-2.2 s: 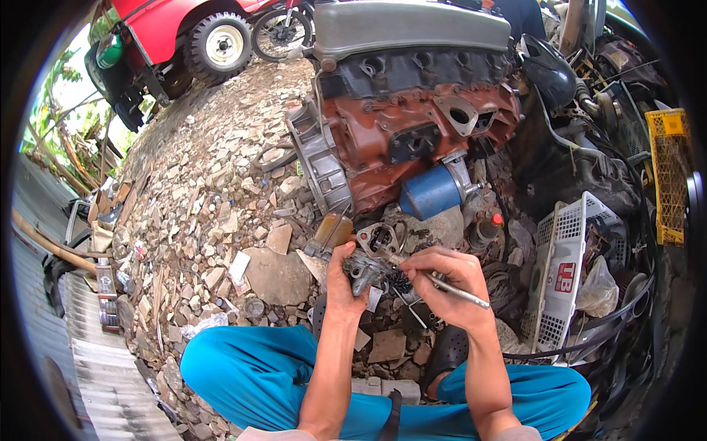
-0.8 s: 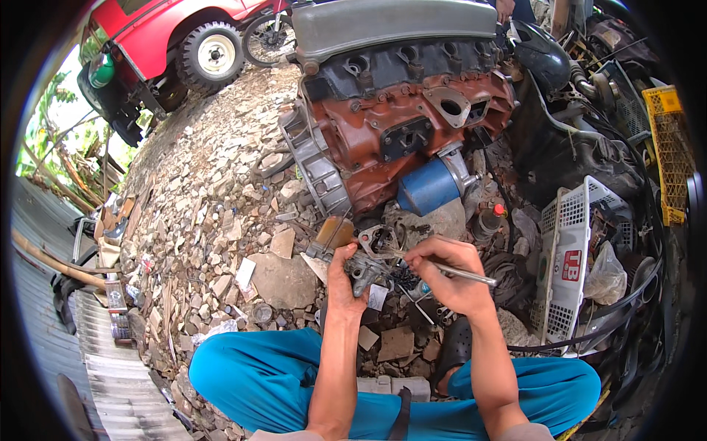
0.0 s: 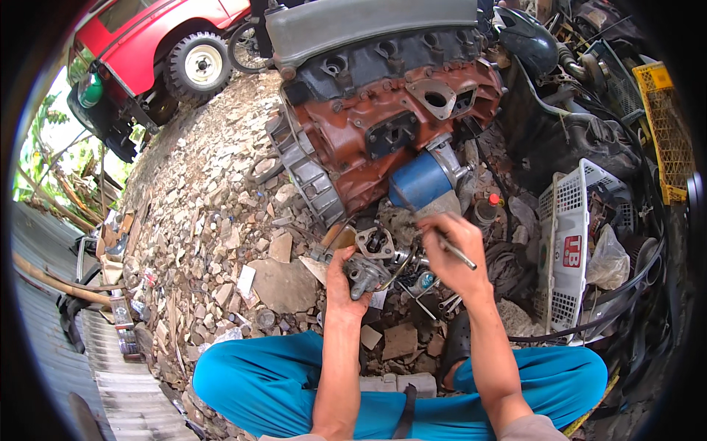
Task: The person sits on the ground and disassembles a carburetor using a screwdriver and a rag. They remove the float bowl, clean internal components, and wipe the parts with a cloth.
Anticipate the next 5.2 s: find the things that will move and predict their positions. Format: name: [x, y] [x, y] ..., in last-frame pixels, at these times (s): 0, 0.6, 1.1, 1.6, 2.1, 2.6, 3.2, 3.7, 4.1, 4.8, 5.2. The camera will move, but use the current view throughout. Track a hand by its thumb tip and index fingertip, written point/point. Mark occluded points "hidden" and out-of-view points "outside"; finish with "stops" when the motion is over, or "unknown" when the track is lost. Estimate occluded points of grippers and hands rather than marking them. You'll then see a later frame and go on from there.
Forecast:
metal carburetor with amber glass bowl: [365, 261] [346, 258] [344, 257] [339, 256] [341, 256] [345, 258] [347, 256] [344, 255] [356, 259] [371, 263] [375, 262]
slim silver-handled brush tool: [450, 246] [422, 278] [411, 280] [428, 273] [419, 275] [434, 275] [441, 272] [439, 263] [445, 250] [453, 247] [456, 253]
left hand: [348, 247]/[360, 244] [345, 250]/[345, 243] [341, 251]/[340, 242] [330, 251]/[329, 242] [332, 252]/[329, 241] [337, 253]/[335, 244] [338, 252]/[337, 244] [332, 250]/[336, 242] [341, 248]/[353, 238] [350, 249]/[364, 240] [356, 247]/[369, 243]
right hand: [427, 233]/[422, 229] [402, 261]/[392, 252] [388, 264]/[378, 258] [401, 267]/[390, 260] [395, 269]/[384, 260] [406, 267]/[395, 259] [416, 264]/[404, 256] [415, 256]/[406, 248] [423, 243]/[415, 228] [415, 242]/[411, 234] [419, 246]/[416, 241]

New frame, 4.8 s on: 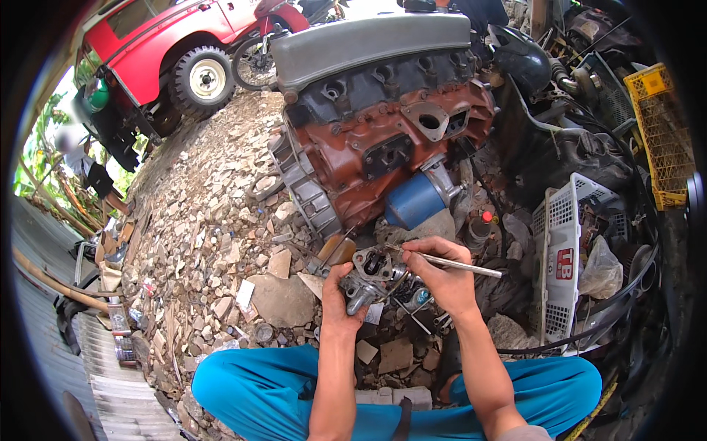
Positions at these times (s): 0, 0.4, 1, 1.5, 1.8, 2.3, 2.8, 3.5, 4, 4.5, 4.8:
metal carburetor with amber glass bowl: [367, 278] [370, 277] [365, 277] [366, 276] [363, 279] [365, 281] [356, 282] [345, 282] [344, 289] [348, 274] [372, 257]
slim silver-handled brush tool: [444, 261] [447, 267] [451, 264] [452, 260] [459, 257] [470, 268] [468, 268] [439, 283] [434, 278] [455, 244] [453, 224]
left hand: [347, 264]/[361, 257] [353, 263]/[365, 259] [348, 262]/[362, 258] [349, 262]/[364, 261] [343, 265]/[368, 258] [347, 277]/[364, 270] [345, 282]/[353, 268] [336, 288]/[342, 269] [341, 295]/[342, 274] [339, 276]/[343, 259] [353, 252]/[367, 238]
right hand: [407, 257]/[404, 250] [412, 262]/[409, 256] [411, 264]/[407, 259] [415, 259]/[412, 256] [422, 252]/[419, 249] [426, 273]/[420, 265] [425, 273]/[421, 265] [403, 288]/[396, 280] [393, 293]/[384, 284] [409, 255]/[405, 250] [405, 227]/[402, 224]

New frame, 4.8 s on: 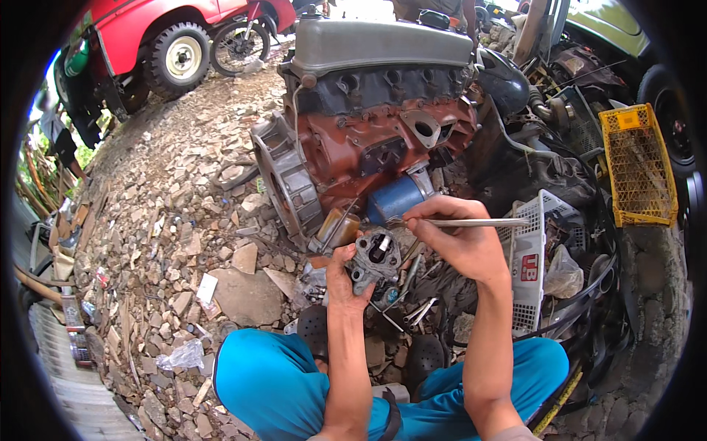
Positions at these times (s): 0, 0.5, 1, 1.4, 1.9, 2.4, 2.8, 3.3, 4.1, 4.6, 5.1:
metal carburetor with amber glass bowl: [365, 252] [362, 246] [356, 259] [355, 259] [361, 259] [364, 258] [368, 258] [363, 262] [368, 262] [375, 260] [376, 262]
slim silver-handled brush tool: [461, 223] [448, 234] [444, 248] [446, 254] [433, 260] [466, 234] [454, 257] [443, 265] [423, 285] [446, 244] [440, 239]
left hand: [347, 247]/[359, 234] [349, 240]/[361, 231] [345, 251]/[355, 244] [344, 253]/[355, 246] [355, 251]/[358, 246] [356, 251]/[357, 246] [357, 248]/[362, 246] [360, 251]/[364, 249] [361, 251]/[371, 251] [359, 249]/[372, 248] [359, 248]/[376, 247]
right hand: [417, 223]/[412, 220] [410, 236]/[406, 231] [413, 246]/[408, 244] [412, 250]/[407, 247] [403, 259]/[398, 257] [437, 228]/[431, 227] [419, 245]/[417, 237] [414, 252]/[411, 242] [406, 254]/[406, 239] [415, 230]/[413, 223] [407, 228]/[403, 220]

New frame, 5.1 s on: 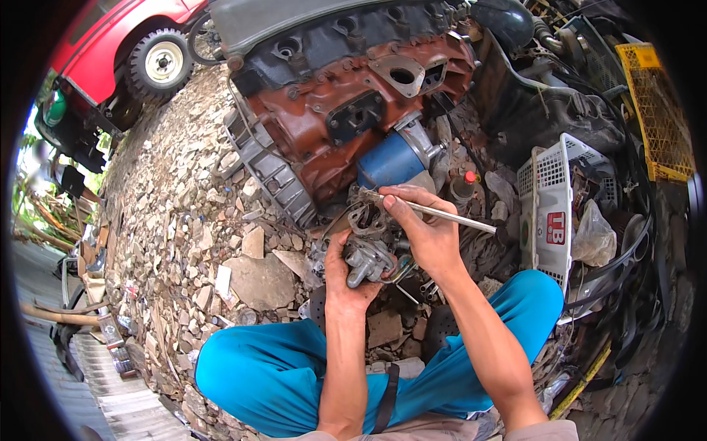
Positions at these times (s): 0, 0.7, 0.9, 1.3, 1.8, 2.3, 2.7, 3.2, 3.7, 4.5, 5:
metal carburetor with amber glass bowl: [366, 241] [364, 244] [363, 244] [362, 244] [360, 242] [353, 242] [358, 243] [337, 242] [320, 251] [352, 258] [311, 250]
slim silver-handled brush tool: [433, 212] [452, 205] [451, 206] [446, 208] [435, 223] [421, 235] [439, 247] [465, 284] [386, 311] [361, 304] [443, 265]
left hand: [344, 228]/[364, 225] [343, 231]/[362, 226] [343, 230]/[362, 226] [342, 231]/[362, 228] [337, 231]/[355, 225] [333, 231]/[351, 224] [349, 232]/[361, 227] [373, 241]/[355, 229] [347, 241]/[317, 226] [378, 255]/[346, 228] [342, 243]/[309, 229]
right hand: [388, 204]/[385, 193] [389, 200]/[385, 190] [391, 197]/[386, 189] [393, 200]/[389, 191] [390, 214]/[387, 205] [392, 223]/[389, 216] [407, 231]/[402, 225] [452, 226]/[456, 210] [392, 246]/[388, 238] [395, 255]/[395, 247] [437, 255]/[433, 259]

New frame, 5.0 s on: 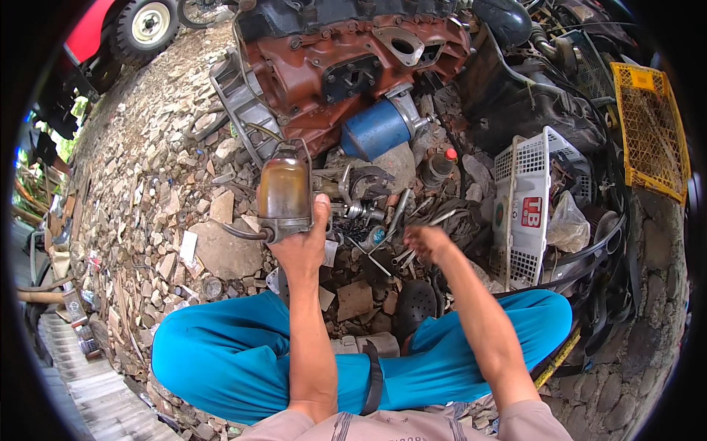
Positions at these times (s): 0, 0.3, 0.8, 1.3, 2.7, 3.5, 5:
metal carburetor with amber glass bowl: [296, 202] [294, 204] [325, 212] [345, 211] [353, 229] [323, 205] [326, 207]
slim silver-handled brush tool: [425, 234] hidden hidden hidden [429, 208] stops
dark gray rag: [458, 224] [458, 224] [458, 224] [466, 217] [513, 197] [480, 179] [394, 186]
left hand: [330, 197]/[296, 180] [323, 204]/[287, 182] [338, 218]/[314, 177] [351, 211]/[323, 172] [338, 245]/[344, 218] [356, 216]/[330, 192] [326, 199]/[329, 192]
right hand: [414, 228]/[410, 232] [395, 247]/[395, 248] [416, 239]/[418, 230] [496, 179]/[491, 187] [555, 146]/[537, 137] [502, 151]/[475, 142] [367, 219]/[372, 199]

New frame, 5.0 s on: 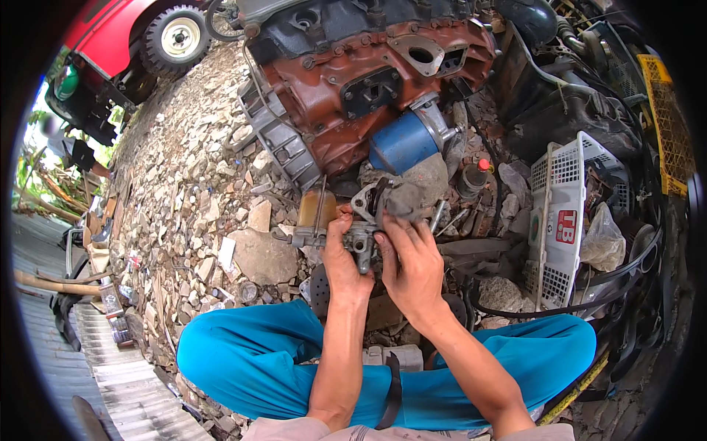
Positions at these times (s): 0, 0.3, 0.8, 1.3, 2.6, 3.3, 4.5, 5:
metal carburetor with amber glass bowl: [345, 226] [339, 226] [347, 228] [329, 225] [364, 232] [381, 244] [354, 230] [330, 227]
dark gray rag: [407, 207] [403, 224] [390, 204] [386, 202] [469, 195] [443, 232] [426, 223] [439, 236]
left hand: [344, 219]/[348, 210] [338, 218]/[339, 209] [377, 227]/[352, 211] [355, 223]/[328, 200] [396, 233]/[363, 220] [400, 250]/[378, 224] [377, 228]/[347, 217] [356, 221]/[325, 211]
right hand: [383, 239]/[387, 219] [405, 239]/[404, 231] [378, 233]/[394, 201] [378, 239]/[383, 213] [495, 195]/[486, 181] [425, 236]/[435, 212] [424, 206]/[426, 203] [449, 205]/[451, 203]

